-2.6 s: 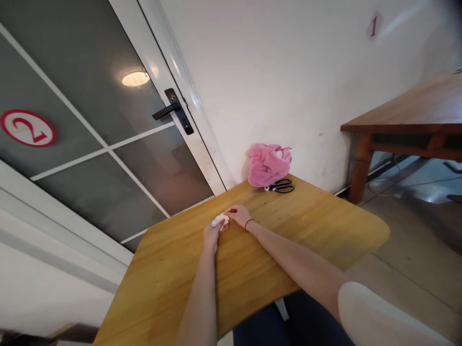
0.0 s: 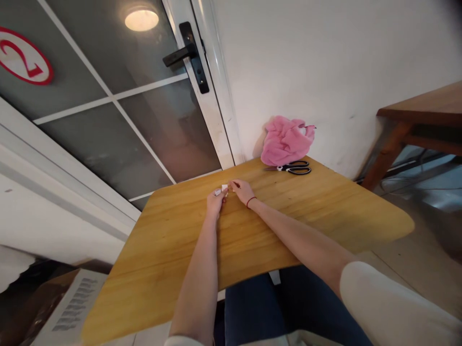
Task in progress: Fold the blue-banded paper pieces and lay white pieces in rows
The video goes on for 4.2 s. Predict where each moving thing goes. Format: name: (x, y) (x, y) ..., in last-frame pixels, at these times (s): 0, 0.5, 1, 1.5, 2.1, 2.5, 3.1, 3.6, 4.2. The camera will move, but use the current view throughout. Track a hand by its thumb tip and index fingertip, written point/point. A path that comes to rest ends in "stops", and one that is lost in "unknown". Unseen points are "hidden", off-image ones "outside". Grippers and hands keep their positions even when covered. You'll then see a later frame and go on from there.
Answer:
stack of white paper pieces: (222, 189) (217, 187) (218, 188) (220, 188) (215, 189) (225, 189) (229, 186) (230, 182) (225, 181)
white paper piece: (234, 188) (236, 189) (245, 187) (240, 179) stops
left hand: (229, 188)/(224, 194) (226, 184)/(219, 190) (227, 184)/(221, 190) (228, 185)/(223, 190) (222, 184)/(220, 190) (227, 189)/(227, 191) (231, 186)/(229, 188) (233, 182)/(231, 185) (230, 180)/(231, 184)
right hand: (230, 182)/(228, 185) (245, 188)/(235, 185) (247, 183)/(241, 178) (245, 185)/(237, 176) (236, 195)/(228, 183) (239, 195)/(231, 185) (243, 188)/(236, 180) (248, 183)/(237, 178) (248, 181)/(239, 176)

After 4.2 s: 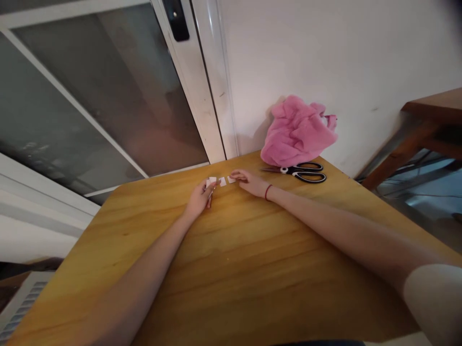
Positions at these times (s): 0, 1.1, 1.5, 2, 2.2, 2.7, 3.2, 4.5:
stack of white paper pieces: (211, 183) (196, 192) (193, 187) (192, 187) (191, 187) (190, 187) (211, 210) (208, 213)
left hand: (217, 182)/(218, 186) (203, 185)/(198, 193) (202, 185)/(204, 185) (205, 191)/(205, 190) (199, 197)/(200, 196) (198, 178)/(204, 180) (215, 210)/(216, 197) (214, 213)/(207, 205)
right hand: (241, 183)/(230, 176) (242, 178)/(236, 172) (242, 178)/(236, 173) (241, 183)/(231, 176) (239, 189)/(227, 180) (239, 187)/(228, 180) (217, 204)/(217, 198) (216, 206)/(223, 204)

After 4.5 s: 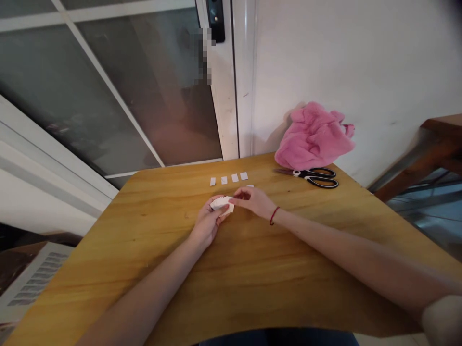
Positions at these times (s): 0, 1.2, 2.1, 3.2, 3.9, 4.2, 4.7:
stack of white paper pieces: (222, 204) (218, 203) (214, 204) (216, 203) (231, 213) (231, 218) (222, 210)
white paper piece: hidden hidden hidden hidden hidden (241, 217) (247, 209)
left hand: (229, 205)/(222, 197) (225, 202)/(217, 199) (219, 199)/(213, 196) (220, 201)/(212, 190) (235, 213)/(229, 204) (239, 215)/(231, 206) (228, 208)/(221, 201)
right hand: (232, 198)/(237, 198) (237, 180)/(242, 180) (218, 185)/(221, 184) (219, 196)/(222, 195) (250, 192)/(253, 192) (236, 209)/(239, 208) (242, 203)/(246, 201)

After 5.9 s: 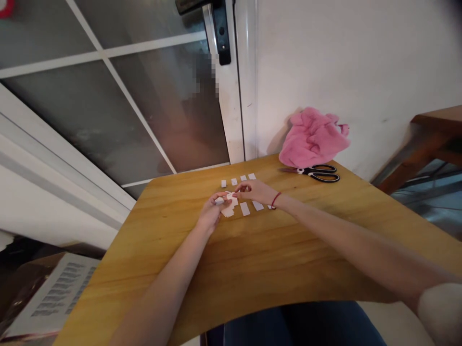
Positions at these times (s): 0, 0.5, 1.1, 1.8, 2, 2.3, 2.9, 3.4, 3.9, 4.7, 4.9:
stack of white paper pieces: (227, 205) (202, 197) (208, 203) (209, 198) (228, 203) (232, 207) (243, 210) (247, 215) (233, 207) (238, 210) (239, 213)
white paper piece: (232, 198) (228, 209) stops
white paper piece: hidden hidden (231, 215) (239, 233) stops
white paper piece: hidden hidden hidden hidden hidden (252, 211) (255, 228) stops
left hand: (234, 201)/(228, 194) (209, 191)/(203, 190) (216, 190)/(214, 193) (214, 194)/(211, 186) (240, 200)/(235, 194) (244, 201)/(239, 199) (250, 212)/(244, 193) (258, 212)/(251, 205) (237, 202)/(235, 197) (246, 204)/(239, 200) (250, 205)/(242, 202)
right hand: (234, 194)/(237, 194) (227, 203)/(230, 205) (231, 209)/(229, 211) (238, 212)/(235, 211) (247, 199)/(246, 197) (250, 206)/(251, 208) (258, 201)/(255, 196) (256, 203)/(258, 209) (264, 219)/(268, 217) (270, 225)/(268, 226) (263, 215)/(261, 213)

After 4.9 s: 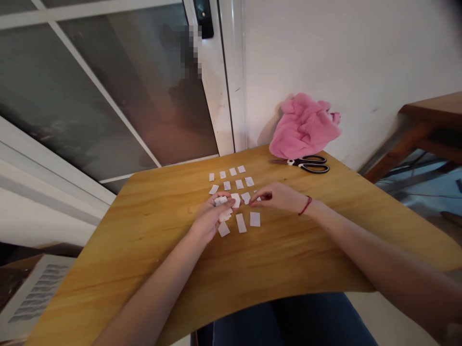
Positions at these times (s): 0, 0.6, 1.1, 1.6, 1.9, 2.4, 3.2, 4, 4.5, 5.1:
stack of white paper pieces: (225, 208) (226, 208) (227, 209) (228, 210) (233, 212) (226, 213) (249, 221) (249, 227) (253, 217) (253, 218)
white paper piece: hidden hidden hidden hidden (244, 207) (268, 209) stops
left hand: (236, 199)/(229, 196) (239, 201)/(231, 198) (239, 201)/(231, 198) (240, 202)/(232, 199) (245, 205)/(237, 202) (229, 204)/(228, 195) (249, 207)/(249, 202) (203, 174)/(199, 175) (234, 201)/(230, 203) (238, 205)/(230, 210)
right hand: (251, 209)/(249, 207) (255, 224)/(252, 221) (255, 217)/(249, 218) (256, 216)/(250, 219) (246, 201)/(248, 202) (264, 202)/(273, 202) (250, 216)/(247, 226) (248, 223)/(247, 230) (254, 212)/(252, 222) (251, 213)/(248, 220)

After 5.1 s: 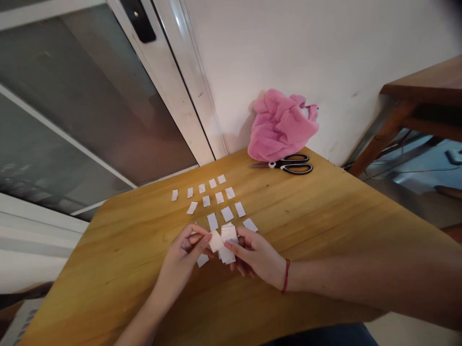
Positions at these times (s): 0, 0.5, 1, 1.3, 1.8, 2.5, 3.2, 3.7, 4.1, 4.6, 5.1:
white paper piece: (215, 241) (170, 216) stops
white paper piece: hidden hidden hidden (216, 251) (173, 236) (174, 239) stops
white paper piece: hidden hidden hidden hidden hidden hidden (219, 271) (178, 269) (179, 270) stops
white paper piece: hidden hidden hidden hidden hidden hidden hidden hidden hidden (145, 264) (154, 247)
left hand: (208, 233)/(203, 237) (172, 208)/(165, 207) (222, 252)/(214, 255) (212, 244)/(207, 251) (176, 233)/(170, 236) (227, 252)/(218, 254) (218, 267)/(210, 269) (178, 257)/(161, 253) (221, 248)/(218, 251) (150, 253)/(145, 257) (161, 238)/(152, 239)
right hand: (223, 242)/(225, 245) (223, 243)/(226, 247) (223, 247)/(227, 250) (223, 244)/(227, 248) (222, 247)/(226, 251) (222, 246)/(228, 249) (220, 253)/(230, 256) (222, 252)/(233, 256) (221, 252)/(225, 254) (223, 249)/(232, 256) (223, 249)/(231, 256)

